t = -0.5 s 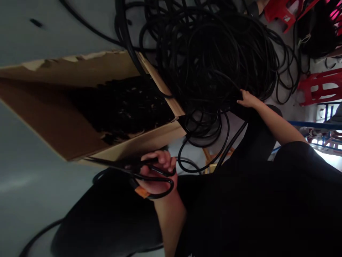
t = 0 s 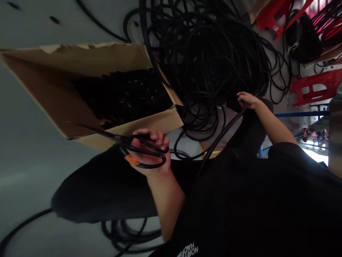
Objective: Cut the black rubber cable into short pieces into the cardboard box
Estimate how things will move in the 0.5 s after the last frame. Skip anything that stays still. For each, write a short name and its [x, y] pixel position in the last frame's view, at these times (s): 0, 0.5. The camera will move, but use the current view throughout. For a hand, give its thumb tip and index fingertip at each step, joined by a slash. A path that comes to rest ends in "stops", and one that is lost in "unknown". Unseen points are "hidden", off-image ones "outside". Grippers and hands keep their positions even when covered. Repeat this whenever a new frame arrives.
black scissors with orange tape: [126, 143] [132, 135]
left hand: [114, 138]/[142, 134] [128, 122]/[147, 129]
right hand: [237, 99]/[236, 98] outside

